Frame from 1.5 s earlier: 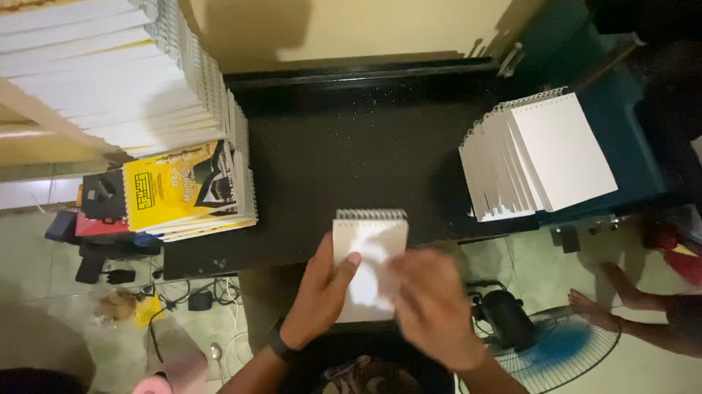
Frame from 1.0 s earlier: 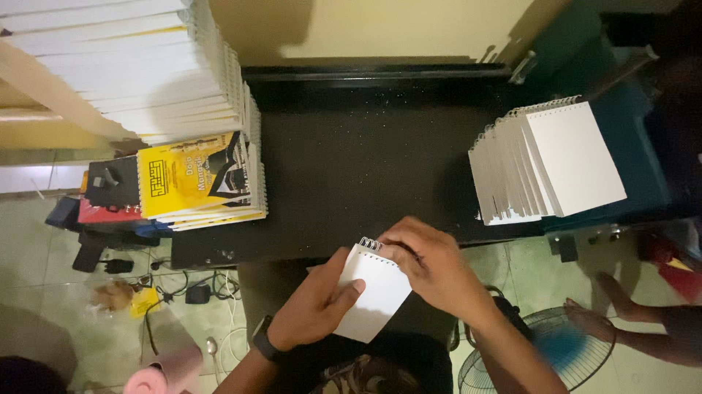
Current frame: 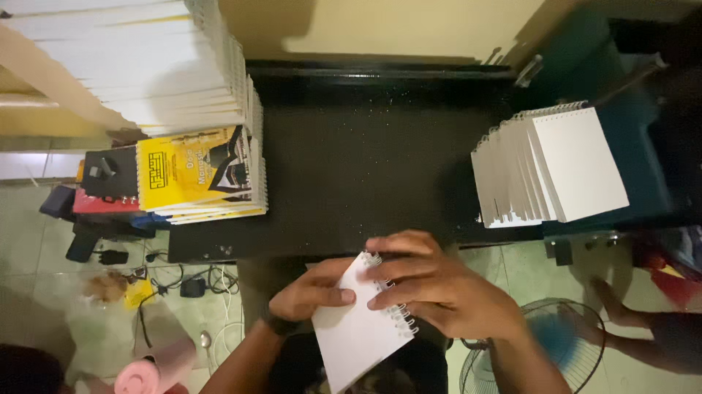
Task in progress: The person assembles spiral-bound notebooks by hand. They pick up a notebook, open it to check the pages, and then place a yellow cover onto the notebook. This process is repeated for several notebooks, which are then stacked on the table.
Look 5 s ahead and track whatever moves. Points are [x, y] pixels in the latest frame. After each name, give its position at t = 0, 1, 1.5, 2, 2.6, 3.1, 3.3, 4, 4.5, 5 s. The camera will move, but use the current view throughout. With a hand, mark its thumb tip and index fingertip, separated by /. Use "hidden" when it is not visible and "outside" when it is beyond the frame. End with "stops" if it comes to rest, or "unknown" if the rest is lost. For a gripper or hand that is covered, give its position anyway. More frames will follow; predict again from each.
spiral notebook with yellow cover: [360, 321] [372, 201] [372, 202] [369, 153] [363, 116] [362, 116] [363, 117] [362, 117] [362, 117] [365, 160]
left hand: [352, 303]/[374, 287] [351, 257]/[341, 254] [351, 248]/[352, 233] [352, 196]/[352, 184] [352, 153]/[349, 141] [349, 150]/[351, 140] [351, 154]/[350, 141] [352, 154]/[349, 141] [344, 148]/[338, 125] [350, 184]/[321, 157]
right hand: [397, 306]/[372, 303] [373, 187]/[376, 154] [393, 248]/[388, 227] [385, 194]/[383, 175] [377, 153]/[378, 138] [377, 155]/[377, 138] [378, 154]/[377, 137] [376, 153]/[378, 136] [377, 139]/[393, 128] [376, 188]/[394, 164]

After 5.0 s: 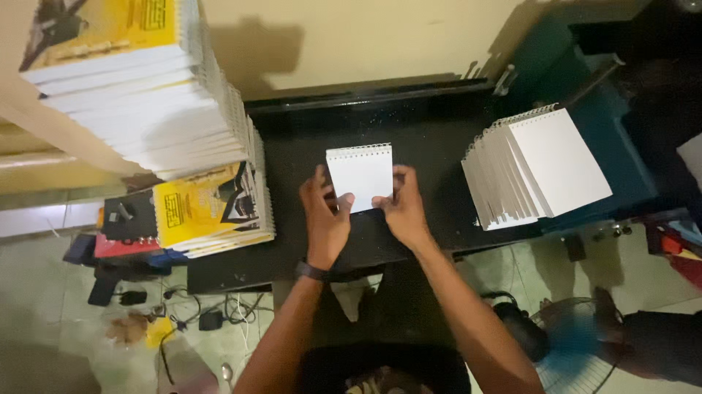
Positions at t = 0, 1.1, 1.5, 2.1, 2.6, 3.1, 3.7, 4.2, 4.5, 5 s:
spiral notebook with yellow cover: [361, 178] [364, 196] [361, 197] [363, 198] [367, 198] [369, 197] [366, 200] [370, 198] stops
left hand: [349, 202]/[320, 180] [353, 209]/[351, 202] [354, 207]/[353, 202] [355, 213]/[354, 207] stops
right hand: [375, 203]/[389, 179] [355, 192]/[353, 179] [354, 190]/[360, 188] [358, 193]/[361, 191] [366, 192]/[369, 187] [378, 193]/[380, 185] [353, 197]/[357, 191] [377, 193]/[385, 184] [389, 193]/[395, 183] [388, 194]/[394, 183]

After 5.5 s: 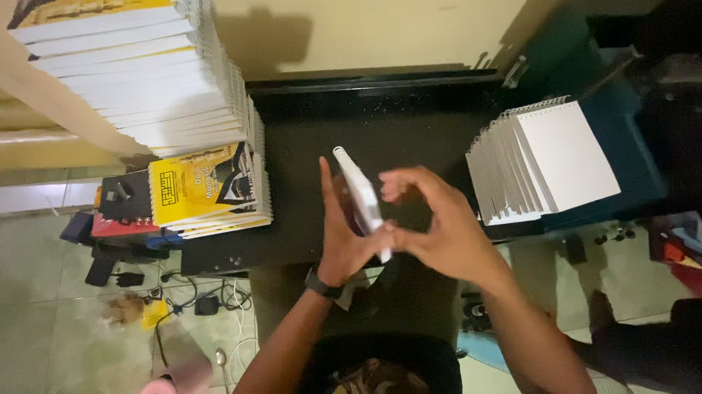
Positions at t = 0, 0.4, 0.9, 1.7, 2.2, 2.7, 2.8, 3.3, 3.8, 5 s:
spiral notebook with yellow cover: [362, 204] [363, 240] [361, 247] [368, 286] [367, 288] [364, 273] [392, 250] [373, 192] [368, 188] [197, 179]
left hand: [403, 235]/[321, 167] [379, 265]/[380, 215] [369, 274]/[377, 233] [322, 316]/[404, 297] [315, 311]/[404, 299] [330, 287]/[365, 282] [343, 269]/[357, 270] [358, 204]/[351, 188] [355, 207]/[349, 192] [115, 188]/[143, 171]
right hand: [379, 254]/[386, 192] [390, 293]/[378, 267] [450, 267]/[455, 267] [415, 190]/[402, 187] [406, 267]/[402, 217] [399, 277]/[395, 259] [418, 256]/[417, 241] [383, 209]/[392, 181] [377, 212]/[384, 191] [237, 231]/[256, 166]

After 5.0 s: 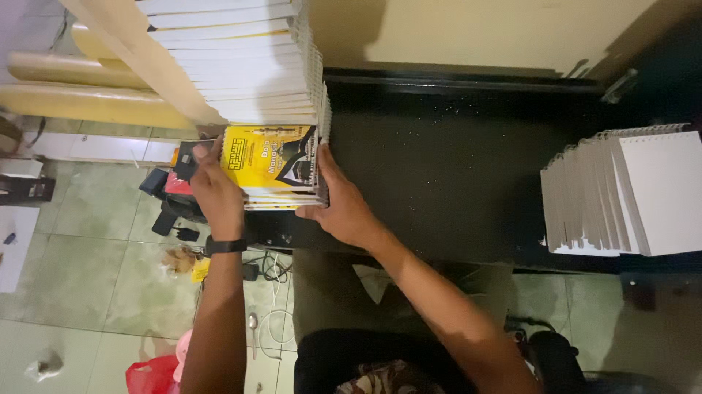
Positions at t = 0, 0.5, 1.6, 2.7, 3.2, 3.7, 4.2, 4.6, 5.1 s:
white spiral notebook: [669, 192] [669, 192] [669, 192] [432, 302] [426, 294] [435, 237] [435, 265] [433, 217] [429, 210]
left hand: [199, 153]/[222, 141] [193, 163]/[228, 140] [213, 244]/[208, 229] [424, 302]/[430, 283] [408, 298]/[399, 291] [464, 289]/[447, 251] [430, 271]/[419, 249] [407, 263]/[398, 258] [401, 255]/[406, 236]
right hand: [296, 212]/[323, 152] [298, 204]/[323, 156] [592, 284]/[698, 234] [451, 268]/[444, 263] [433, 289]/[428, 267] [429, 253]/[445, 217] [443, 253]/[428, 224] [434, 186]/[430, 177] [436, 263]/[450, 222]

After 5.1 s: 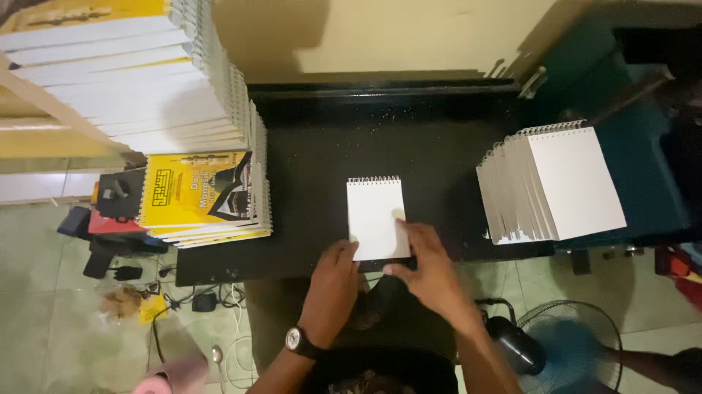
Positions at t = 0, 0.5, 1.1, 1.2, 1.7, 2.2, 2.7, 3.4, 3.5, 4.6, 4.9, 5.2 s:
white spiral notebook: [377, 219] [375, 199] [363, 130] [363, 132] [363, 129] [362, 131] [362, 130] [363, 131] [363, 137] [371, 216] [368, 220] [365, 223]
left hand: [355, 269]/[358, 248] [352, 247]/[354, 229] [354, 168]/[349, 151] [354, 168]/[350, 151] [356, 168]/[350, 150] [356, 169]/[349, 151] [356, 167]/[349, 150] [355, 168]/[351, 151] [355, 176]/[352, 160] [355, 218]/[361, 207] [355, 221]/[362, 213] [355, 221]/[359, 218]
right hand: [391, 271]/[400, 227] [398, 245]/[389, 218] [376, 166]/[379, 147] [376, 168]/[379, 148] [380, 170]/[379, 149] [378, 171]/[379, 149] [377, 169]/[380, 148] [379, 149]/[393, 135] [373, 152]/[390, 135] [366, 211]/[367, 206] [360, 215]/[361, 211] [358, 216]/[363, 214]

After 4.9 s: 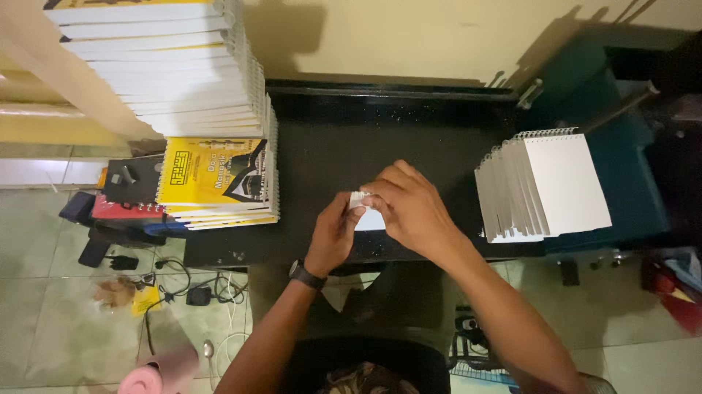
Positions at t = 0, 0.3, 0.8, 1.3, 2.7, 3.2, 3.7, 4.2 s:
white spiral notebook: [373, 211] [371, 214] [382, 222] [379, 245] [367, 251] [367, 256] [373, 258] [371, 252]
left hand: [360, 214]/[366, 207] [359, 214]/[363, 211] [375, 227]/[374, 216] [361, 248]/[366, 240] [348, 257]/[349, 250] [349, 262]/[352, 250] [359, 264]/[359, 254] [354, 256]/[352, 250]
right hand: [366, 206]/[367, 202] [364, 206]/[369, 204] [388, 194]/[385, 193] [392, 231]/[393, 216] [398, 249]/[404, 242] [390, 252]/[398, 239] [379, 238]/[378, 229] [407, 244]/[412, 237]

